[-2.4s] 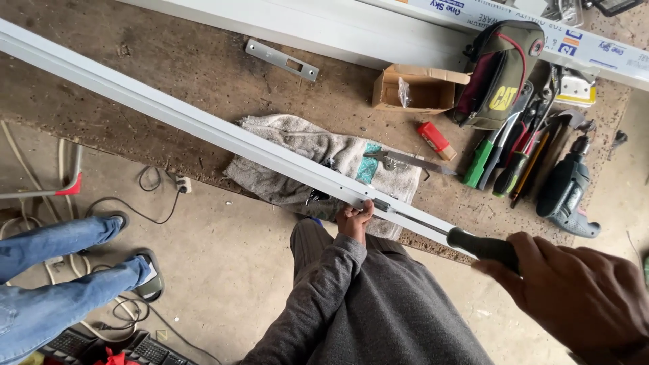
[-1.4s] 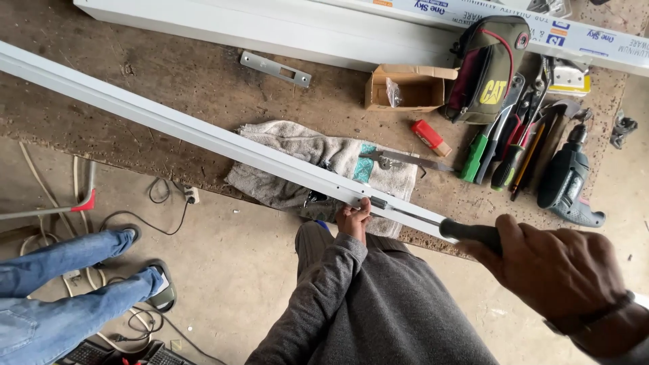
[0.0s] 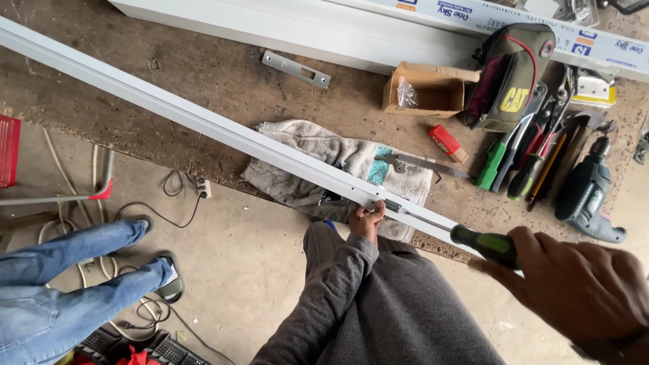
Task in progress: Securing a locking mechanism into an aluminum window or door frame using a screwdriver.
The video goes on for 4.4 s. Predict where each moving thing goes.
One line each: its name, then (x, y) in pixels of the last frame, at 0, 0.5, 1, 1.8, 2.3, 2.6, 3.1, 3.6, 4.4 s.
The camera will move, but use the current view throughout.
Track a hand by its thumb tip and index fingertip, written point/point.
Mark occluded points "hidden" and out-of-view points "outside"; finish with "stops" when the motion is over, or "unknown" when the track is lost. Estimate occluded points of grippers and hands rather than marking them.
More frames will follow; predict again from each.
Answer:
green and black screwdriver: (467, 236) (464, 235) (472, 239) (469, 237) (471, 233) (474, 233) (489, 224) (549, 186) (486, 209)
left hand: (384, 205)/(379, 204) (383, 204)/(378, 204) (384, 206)/(376, 198) (378, 206)/(373, 200) (379, 208)/(369, 207) (380, 215)/(368, 214) (368, 184)/(361, 183) (376, 124)/(365, 123) (361, 185)/(360, 180)
right hand: (476, 268)/(529, 255) (501, 256)/(495, 226) (476, 260)/(531, 259) (488, 268)/(495, 229) (491, 264)/(501, 224) (480, 241)/(531, 255) (507, 250)/(514, 217) (582, 217)/(583, 187) (527, 238)/(546, 199)

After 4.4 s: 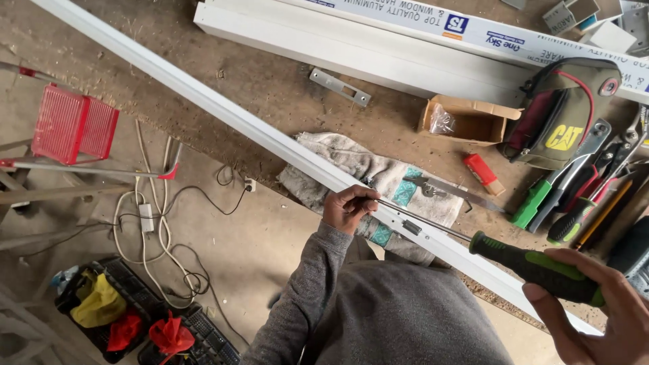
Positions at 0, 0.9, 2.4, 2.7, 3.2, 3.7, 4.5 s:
green and black screwdriver: (489, 247) (428, 222) (385, 214) (379, 215) (359, 217) (366, 218) (364, 217)
long white aluminum profile with lock: (335, 179) (336, 179) (354, 189) (355, 190) (352, 190) (357, 189) (352, 190)
left hand: (379, 203)/(378, 198) (363, 205)/(379, 202) (401, 217)/(376, 215) (401, 215)/(376, 215) (399, 214)/(375, 215) (401, 216)/(381, 213) (396, 214)/(366, 208)
right hand: (527, 284)/(553, 249) (448, 250)/(452, 212) (426, 227)/(390, 208) (427, 216)/(375, 218) (398, 212)/(358, 215) (408, 230)/(361, 217) (398, 249)/(364, 220)

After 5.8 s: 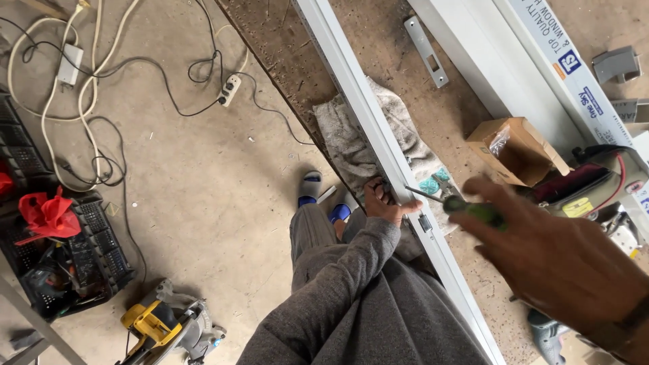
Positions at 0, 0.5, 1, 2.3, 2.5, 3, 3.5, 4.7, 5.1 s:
right hand: (493, 249)/(461, 213) (458, 243)/(477, 217) (522, 245)/(458, 206) (498, 237)/(476, 202) (460, 235)/(530, 220) (490, 237)/(476, 203) (477, 235)/(498, 198) (463, 231)/(516, 227) (462, 236)/(516, 212)

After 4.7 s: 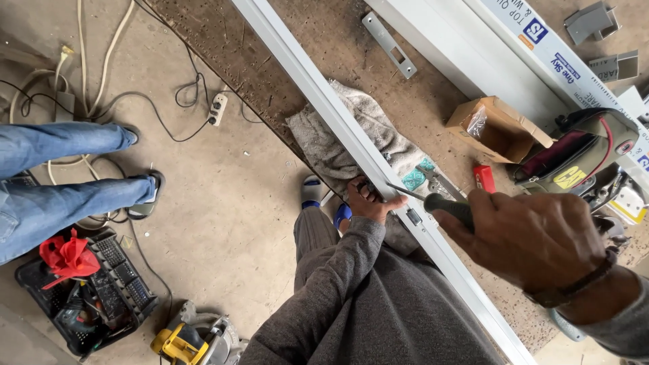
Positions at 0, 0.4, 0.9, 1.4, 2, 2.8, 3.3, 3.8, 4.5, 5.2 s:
green and black screwdriver: (437, 204) (434, 201) (435, 204) (435, 207) (435, 204) (434, 202) (446, 196) (460, 203) (443, 200) (445, 204)
left hand: (404, 196)/(369, 179) (404, 196)/(368, 177) (405, 197)/(371, 180) (405, 197)/(369, 179) (406, 198)/(371, 180) (405, 198)/(372, 184) (414, 219)/(373, 183) (394, 211)/(368, 183) (417, 221)/(375, 185) (415, 219)/(377, 186)
right hand: (439, 228)/(494, 216) (436, 234)/(489, 203) (432, 227)/(496, 219) (435, 227)/(495, 217) (436, 248)/(473, 181) (435, 236)/(474, 209) (481, 201)/(467, 193) (450, 225)/(487, 207) (451, 236)/(465, 178) (433, 239)/(459, 181)

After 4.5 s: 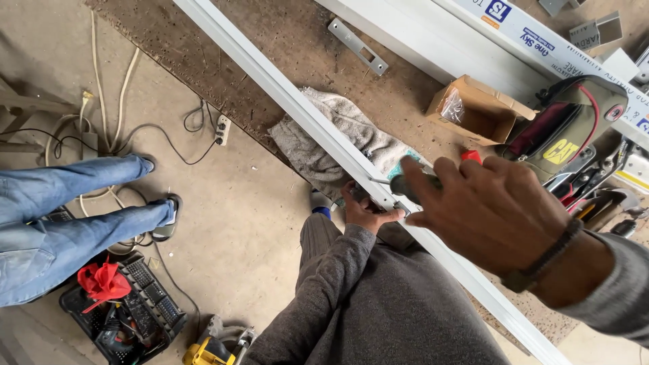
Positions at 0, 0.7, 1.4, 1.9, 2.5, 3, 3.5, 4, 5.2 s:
green and black screwdriver: (402, 186) (397, 188) (400, 187) (398, 186) (410, 188) (494, 249) (486, 251) (507, 225) (454, 223)
small hex key: hidden hidden hidden hidden hidden (477, 203) (477, 203) hidden (517, 200)
left hand: (400, 211)/(360, 181) (400, 210)/(361, 182) (393, 211)/(359, 181) (397, 216)/(358, 181) (402, 212)/(346, 186) (396, 214)/(355, 181) (395, 213)/(355, 180) (359, 212)/(345, 196) (476, 205)/(474, 196)
right hand: (413, 220)/(419, 162) (389, 224)/(409, 165) (386, 201)/(429, 175) (407, 191)/(405, 172) (395, 201)/(432, 174) (509, 258)/(523, 250) (498, 258)/(511, 253) (538, 253)/(545, 230) (506, 222)/(511, 212)

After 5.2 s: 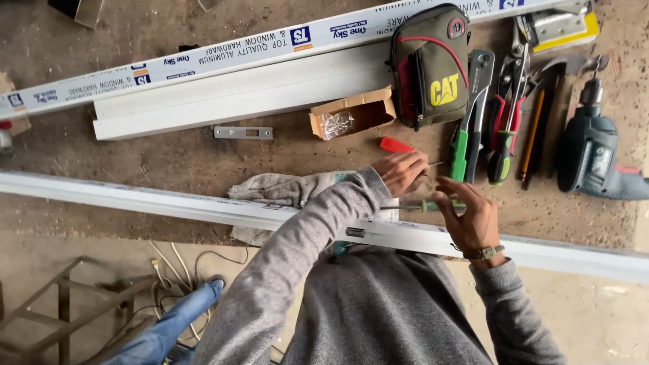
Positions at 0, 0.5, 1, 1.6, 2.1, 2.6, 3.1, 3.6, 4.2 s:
long white aluminum profile with lock: (288, 220) (271, 215) (274, 215) stops
small hex key: (434, 164) (329, 217) (315, 226) (312, 226) (304, 228) hidden hidden hidden hidden
left hand: (426, 177)/(422, 170) (336, 213)/(341, 206) (325, 218)/(330, 214) (323, 216)/(329, 214) (339, 223)/(336, 221) stops
right hand: (434, 193)/(435, 180) (355, 221)/(355, 220) (345, 224)/(349, 225) (339, 223)/(344, 224) (329, 227)/(335, 230) (335, 222)/(344, 231) (338, 229)/(347, 235) (324, 229)/(335, 229) (335, 227)/(342, 237)

